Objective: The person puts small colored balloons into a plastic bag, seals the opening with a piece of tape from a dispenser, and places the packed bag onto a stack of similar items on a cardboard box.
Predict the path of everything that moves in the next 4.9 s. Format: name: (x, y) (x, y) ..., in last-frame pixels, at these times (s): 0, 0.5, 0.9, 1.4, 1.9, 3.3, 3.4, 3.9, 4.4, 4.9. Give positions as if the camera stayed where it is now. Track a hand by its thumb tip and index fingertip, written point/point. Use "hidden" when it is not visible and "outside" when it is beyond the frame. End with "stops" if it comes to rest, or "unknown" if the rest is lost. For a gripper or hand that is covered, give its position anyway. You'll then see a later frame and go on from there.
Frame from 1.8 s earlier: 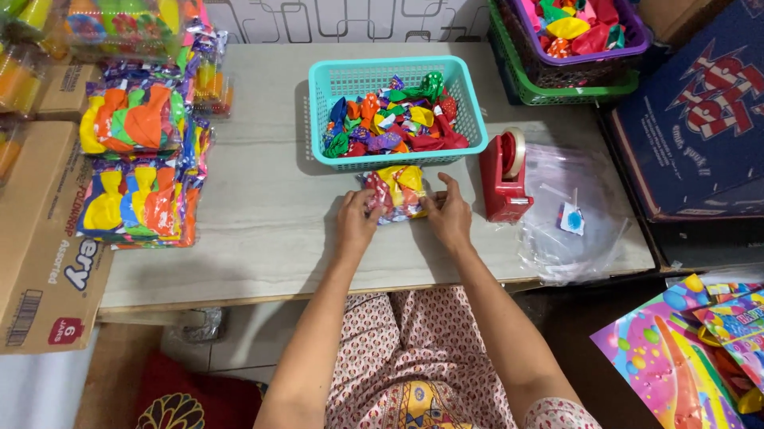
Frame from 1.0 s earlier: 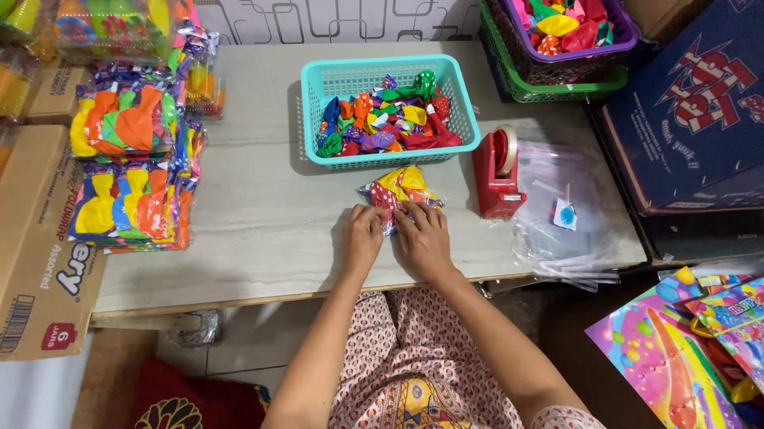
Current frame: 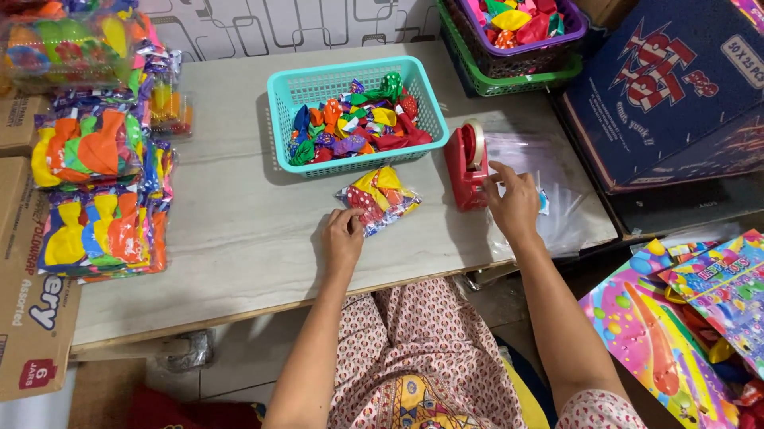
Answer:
piece of clear tape: hidden hidden (490, 187) (495, 191) (493, 194) (362, 205) hidden hidden hidden hidden
left hand: (354, 222)/(363, 215) (355, 221)/(363, 216) (355, 221)/(363, 216) (356, 220)/(364, 215) (355, 220)/(363, 215) (353, 219)/(351, 209) (353, 218)/(350, 209) (354, 217)/(350, 207) (358, 211)/(361, 190) (372, 195)/(368, 178)
right hand: (489, 182)/(491, 166) (487, 181)/(493, 166) (492, 188)/(500, 175) (493, 194)/(507, 186) (491, 196)/(499, 193) (367, 208)/(369, 194) (369, 205)/(372, 192) (378, 221)/(360, 207) (416, 190)/(421, 177) (402, 179)/(384, 193)

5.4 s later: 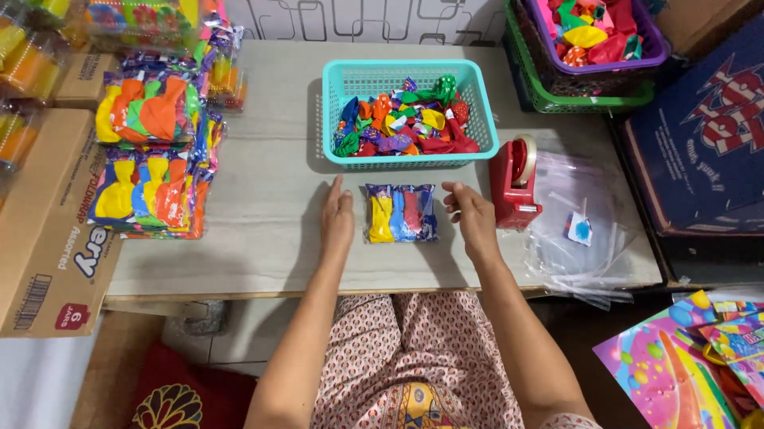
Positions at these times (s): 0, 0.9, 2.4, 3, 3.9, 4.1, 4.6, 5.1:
clear packet of yellow, blue and red balloons: (400, 213) (402, 203) (361, 218) (144, 179) (128, 169) (139, 172) (150, 172) (155, 172)
left hand: (345, 192)/(337, 175) (402, 217)/(399, 187) (344, 232)/(332, 218) (83, 202)/(65, 204) (141, 171)/(111, 146) (145, 160)/(118, 134) stops
right hand: (457, 184)/(445, 186) (405, 211)/(405, 187) (378, 221)/(386, 203) (185, 184)/(193, 161) (148, 154)/(132, 127) (150, 142)/(137, 116) (155, 142)/(141, 117) (212, 144)/(192, 125)

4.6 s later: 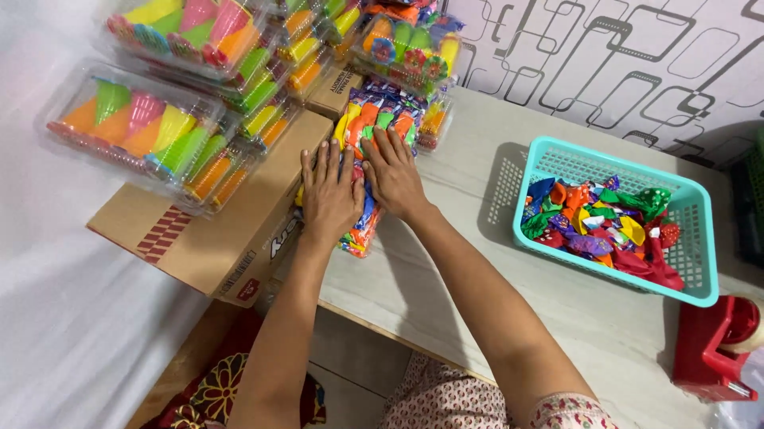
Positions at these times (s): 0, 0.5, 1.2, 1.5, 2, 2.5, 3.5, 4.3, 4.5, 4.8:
clear packet of yellow, blue and red balloons: (345, 186) (354, 192) (325, 191) stops
clear plastic bag: hidden hidden hidden hidden outside outside outside (596, 339) stops
left hand: (361, 179)/(352, 147) (365, 186)/(360, 158) (685, 354)/(715, 344) outside outside outside (746, 376)/(756, 376) (572, 373)/(579, 350) (558, 356)/(564, 344) (566, 346)/(566, 344)
right hand: (363, 163)/(362, 139) (412, 185)/(406, 163) outside outside outside outside outside (617, 369)/(641, 349) (631, 367)/(646, 351) (628, 380)/(653, 355)

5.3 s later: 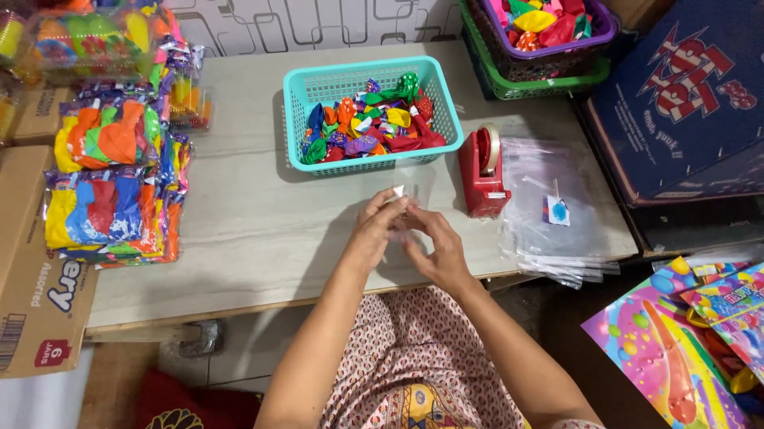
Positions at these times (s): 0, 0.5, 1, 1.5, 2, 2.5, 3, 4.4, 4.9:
clear plastic bag: (403, 224) (383, 217) (384, 216) (372, 217) (372, 217) (372, 217) (372, 217) (379, 218) (379, 214)
orange polka-dot balloon: (346, 113) (346, 113) (346, 113) (346, 113) (346, 113) (346, 113) (367, 96) (412, 268) (413, 269)
left hand: (407, 198)/(405, 188) (350, 218)/(337, 198) (366, 229)/(363, 209) (331, 176)/(333, 158) (326, 159)/(329, 146) (344, 124)/(337, 116) (342, 110)/(345, 93) (377, 243)/(375, 231) (374, 234)/(376, 234)
right hand: (403, 238)/(406, 207) (412, 225)/(421, 204) (402, 214)/(403, 198) (409, 163)/(404, 151) (405, 145)/(398, 137) (381, 124)/(370, 121) (384, 114)/(382, 88) (417, 271)/(417, 264) (421, 278)/(419, 267)

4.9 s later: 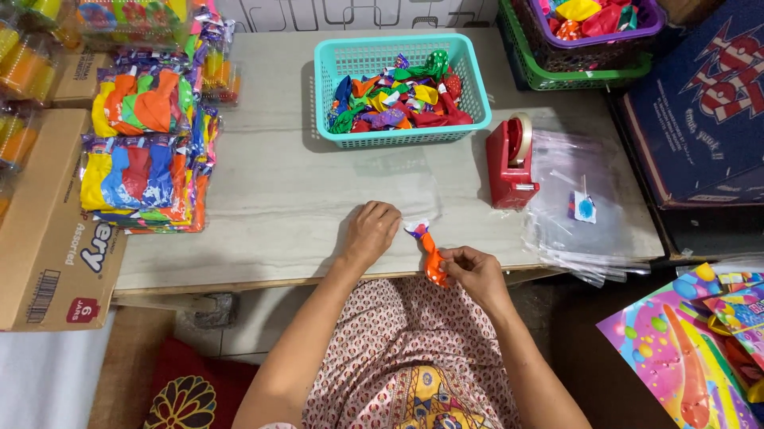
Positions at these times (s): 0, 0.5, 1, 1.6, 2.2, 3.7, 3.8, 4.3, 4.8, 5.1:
clear plastic bag: (402, 200) (406, 199) (401, 196) (400, 188) (394, 175) (388, 180) (387, 186) (397, 200) (405, 204) (402, 204)
orange polka-dot balloon: (431, 257) (437, 247) (431, 246) (402, 227) (382, 184) (366, 182) (366, 188) (378, 200) (390, 217) (388, 214)
left hand: (396, 220)/(398, 220) (397, 217)/(398, 213) (393, 215)/(395, 214) (401, 207)/(402, 205) (374, 176)/(354, 165) (371, 178)/(382, 181) (369, 184)/(379, 186) (383, 197)/(382, 197) (390, 193)/(392, 173) (398, 198)/(397, 176)
right hand: (441, 266)/(440, 256) (447, 254)/(447, 247) (444, 252)/(442, 244) (405, 222)/(405, 214) (393, 198)/(395, 185) (419, 214)/(419, 207) (453, 209)/(449, 208) (431, 190)/(438, 177) (429, 184)/(424, 168) (413, 192)/(407, 171)

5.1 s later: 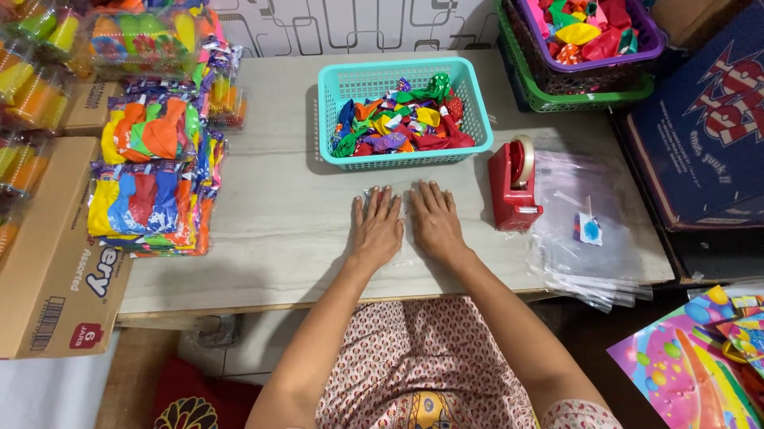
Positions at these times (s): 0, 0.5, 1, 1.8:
left hand: (401, 220)/(400, 198) (403, 222)/(399, 199) (354, 160)/(365, 152) (357, 118)/(361, 106)
right hand: (416, 214)/(410, 193) (410, 215)/(412, 196) (423, 160)/(414, 153) (417, 135)/(407, 126)

